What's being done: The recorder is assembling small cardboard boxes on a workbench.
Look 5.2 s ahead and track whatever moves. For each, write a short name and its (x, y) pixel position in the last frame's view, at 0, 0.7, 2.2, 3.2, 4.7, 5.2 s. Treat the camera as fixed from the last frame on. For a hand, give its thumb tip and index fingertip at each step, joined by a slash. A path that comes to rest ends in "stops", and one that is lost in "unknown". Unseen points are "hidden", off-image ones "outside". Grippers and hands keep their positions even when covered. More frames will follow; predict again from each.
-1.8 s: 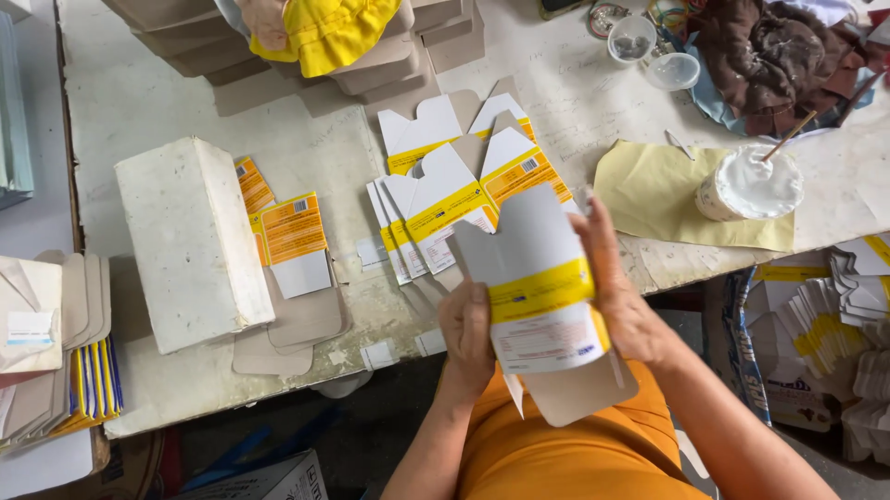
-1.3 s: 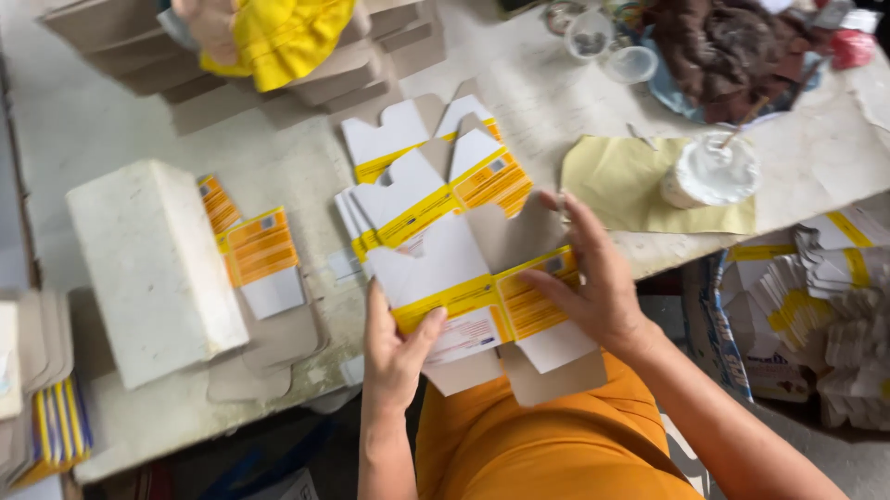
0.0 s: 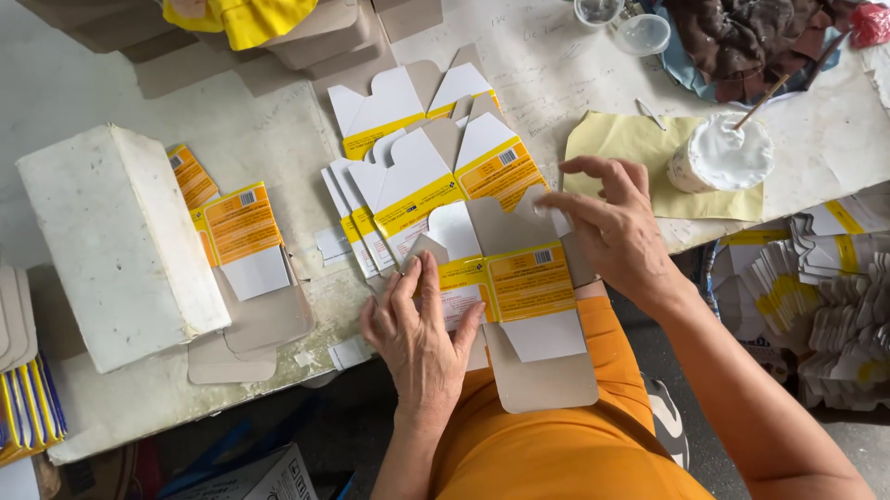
yellow and white cardboard box: (498, 294) (485, 296) (406, 321) (241, 241) stops
yellow and white cardboard box: (456, 186) (456, 186) (456, 186) (470, 218) (484, 275) (487, 282)
left hand: (484, 308)/(426, 262) (481, 310)/(419, 287) (316, 321)/(282, 306) (245, 332)/(173, 322) (436, 272)/(408, 224) (483, 299)/(420, 251)
right hand: (576, 220)/(543, 212) (494, 271)/(452, 267) (440, 259)/(444, 148) (481, 256)/(481, 130) (512, 234)/(546, 152) (563, 199)/(539, 202)

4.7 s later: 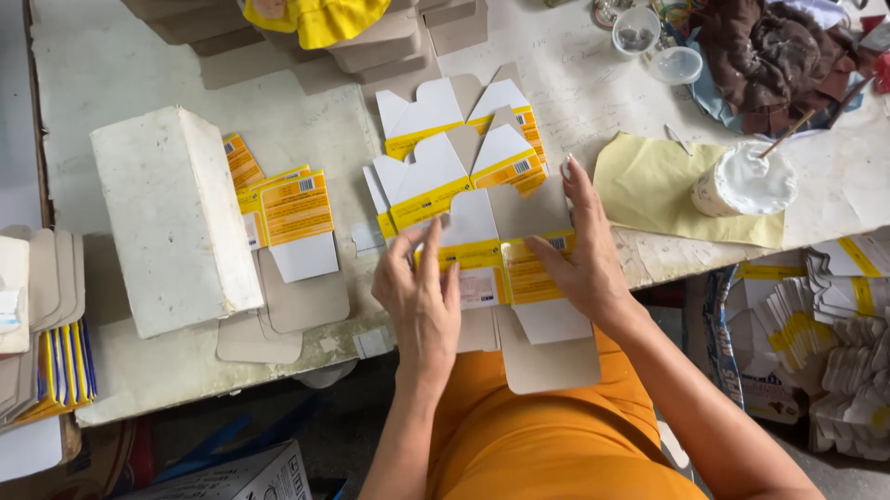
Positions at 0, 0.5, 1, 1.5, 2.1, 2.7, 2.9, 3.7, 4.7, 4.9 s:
white rectangular block: (177, 219) (177, 219) (177, 219) (177, 219) (177, 219) (177, 219) (145, 235) (202, 226) stops
yellow and white cardboard box: (503, 275) (506, 282) (512, 282) (531, 301) (510, 333) (398, 262) (339, 246) (284, 198) stops
yellow and white cardboard box: (466, 181) (466, 181) (466, 181) (466, 181) (466, 181) (466, 181) (466, 181) (455, 229) (492, 321) (506, 322)
left hand: (456, 269)/(434, 220) (499, 299)/(442, 247) (501, 302)/(443, 268) (491, 304)/(483, 291) (454, 307)/(464, 307) (295, 295)/(166, 273) (233, 292)/(125, 262) (336, 301)/(290, 274) (435, 295)/(443, 262) (453, 302)/(434, 247)
right hand: (532, 238)/(575, 160) (585, 208)/(561, 209) (497, 257)/(450, 236) (554, 270)/(610, 203) (557, 236)/(599, 169) (407, 217)/(391, 125) (349, 202)/(329, 128) (478, 262)/(486, 143) (550, 246)/(551, 211) (546, 278)/(582, 206)

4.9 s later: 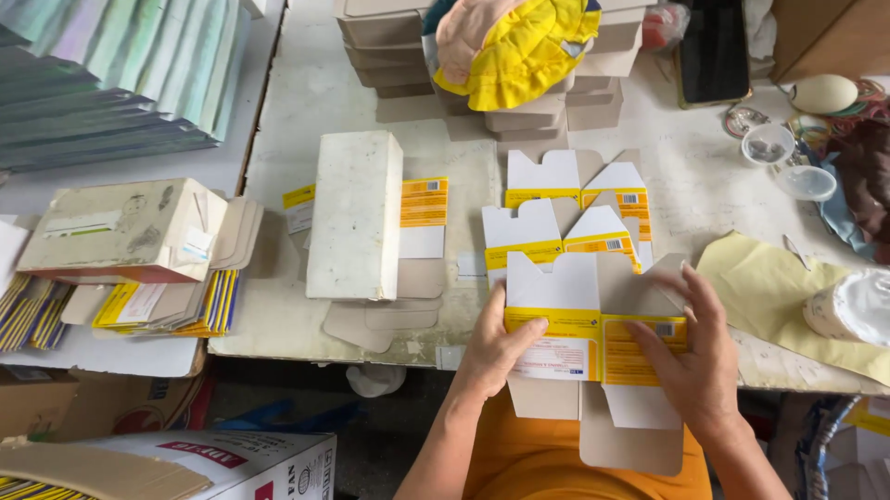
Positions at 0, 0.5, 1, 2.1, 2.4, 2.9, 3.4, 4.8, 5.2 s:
white rectangular block: (355, 215) (355, 215) (355, 215) (355, 215) (355, 215) (355, 215) (355, 215) (358, 195) (366, 193)
yellow and white cardboard box: (598, 347) (604, 327) (614, 314) (589, 320) (590, 321) (596, 328) (594, 349) (428, 210) (428, 210)
yellow and white cardboard box: (560, 240) (560, 240) (560, 240) (560, 240) (560, 240) (560, 240) (560, 240) (560, 240) (598, 252)
left hand: (545, 324)/(537, 274) (556, 304)/(541, 251) (595, 340)/(552, 270) (588, 346)/(544, 278) (590, 345)/(544, 301) (550, 322)/(563, 318) (539, 319)/(549, 320) (398, 246)/(348, 184) (500, 263)/(465, 214)
right hand: (638, 327)/(689, 269) (644, 302)/(694, 242) (874, 325)/(840, 308) (688, 303)/(653, 284) (587, 309)/(548, 275) (630, 306)/(701, 254) (672, 289)/(718, 250) (439, 210)/(459, 136) (619, 287)/(681, 200)

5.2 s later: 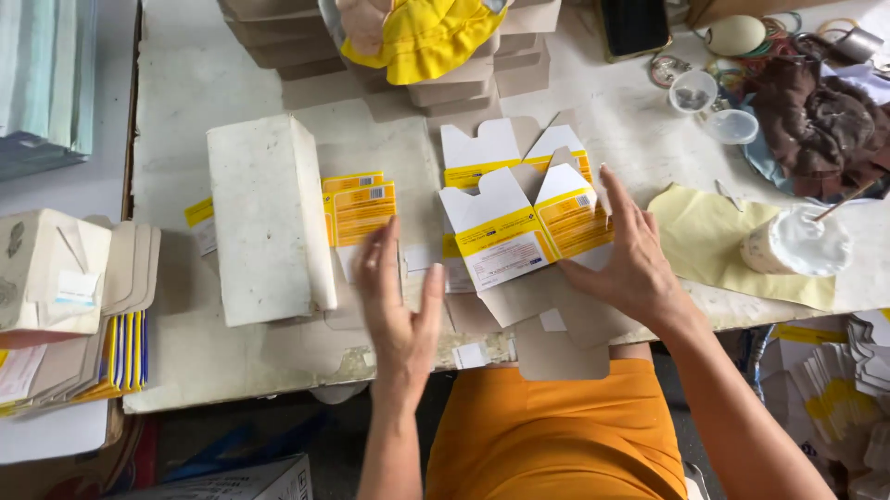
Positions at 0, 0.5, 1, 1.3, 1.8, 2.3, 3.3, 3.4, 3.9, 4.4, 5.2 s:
yellow and white cardboard box: (540, 236) (560, 306) (529, 299) (537, 302) (533, 310) (530, 310) (540, 318) (537, 326) (532, 346) (455, 269) (364, 218)
left hand: (440, 268)/(392, 222) (484, 277)/(495, 262) (471, 302)/(454, 259) (479, 297)/(456, 250) (487, 302)/(478, 266) (524, 327)/(474, 277) (507, 325)/(504, 309) (499, 325)/(495, 299) (476, 316)/(475, 319) (357, 284)/(262, 255) (340, 310)/(260, 267)
right hand: (567, 266)/(611, 168) (596, 340)/(601, 212) (570, 298)/(616, 208) (570, 303)/(616, 198) (830, 272)/(782, 249) (601, 263)/(576, 245) (562, 291)/(619, 238) (559, 306)/(563, 257) (571, 285)/(600, 221) (473, 233)/(487, 147) (451, 242)/(455, 152)

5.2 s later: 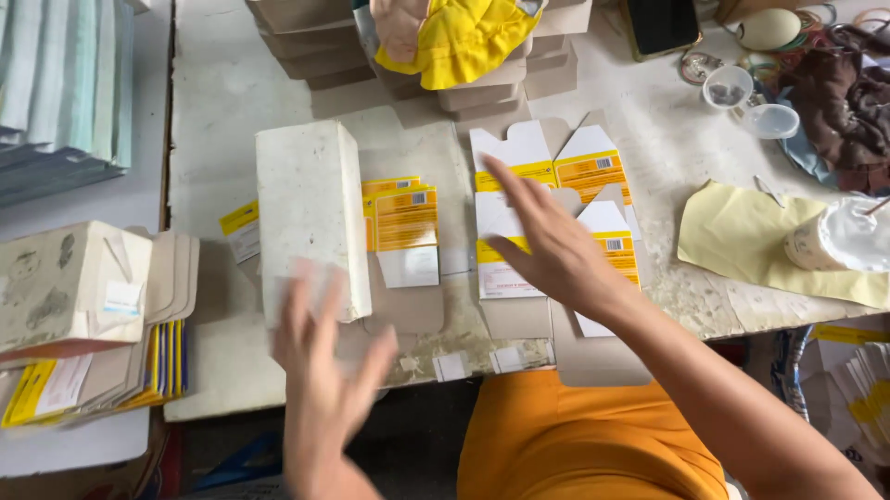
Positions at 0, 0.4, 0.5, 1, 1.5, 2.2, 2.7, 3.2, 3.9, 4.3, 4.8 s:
yellow and white cardboard box: (553, 261) (553, 261) (565, 240) (592, 219) (591, 293) (604, 304) (589, 307) (585, 309) (584, 309) (598, 329) (590, 348)
left hand: (369, 316)/(288, 272) (494, 452)/(405, 388) unknown
right hand: (484, 246)/(491, 152) (569, 304)/(603, 204) (574, 294)/(608, 196) (611, 271)/(668, 171) (634, 350)/(694, 224) (627, 287)/(686, 213) outside/(843, 254) (672, 268)/(634, 248) (572, 290)/(530, 265) (611, 307)/(658, 241) (667, 269)/(703, 225)

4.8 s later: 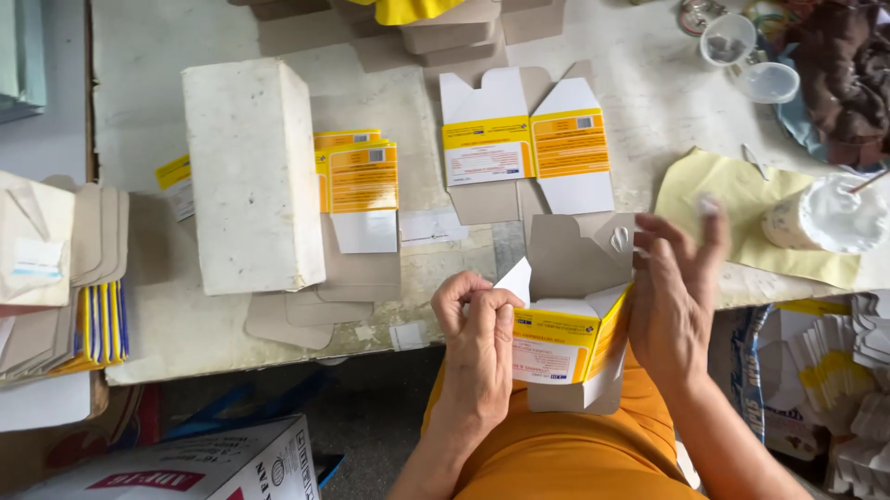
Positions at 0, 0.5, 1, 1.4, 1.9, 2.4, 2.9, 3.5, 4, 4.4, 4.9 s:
white rectangular block: (253, 176) (253, 176) (265, 175) (271, 164) (275, 170) stops
yellow and white cardboard box: (570, 333) (544, 320) (419, 191) (371, 172) stops
yellow and white cardboard box: (530, 147) (530, 147) (530, 147) (530, 147) (562, 275) (563, 327) (591, 323) (579, 308) (582, 306) (569, 301) (558, 300)
left hand: (508, 305)/(515, 301) (489, 305)/(468, 302) (317, 222)/(221, 159) (332, 218)/(258, 161) (512, 274)/(450, 219) (517, 286)/(543, 238) (548, 302)/(548, 256) (522, 298)/(521, 269) (522, 288)/(503, 224) (548, 323)/(514, 261) (553, 333)/(506, 264)
right hand: (663, 256)/(709, 209) (587, 273)/(601, 197) (445, 135)/(454, 51) (411, 150)/(420, 65) (584, 292)/(625, 208) (591, 274)/(616, 211) (644, 243)/(669, 201) (596, 284)/(651, 217) (692, 280)/(729, 213) (862, 258)/(844, 221) (642, 254)/(608, 244)

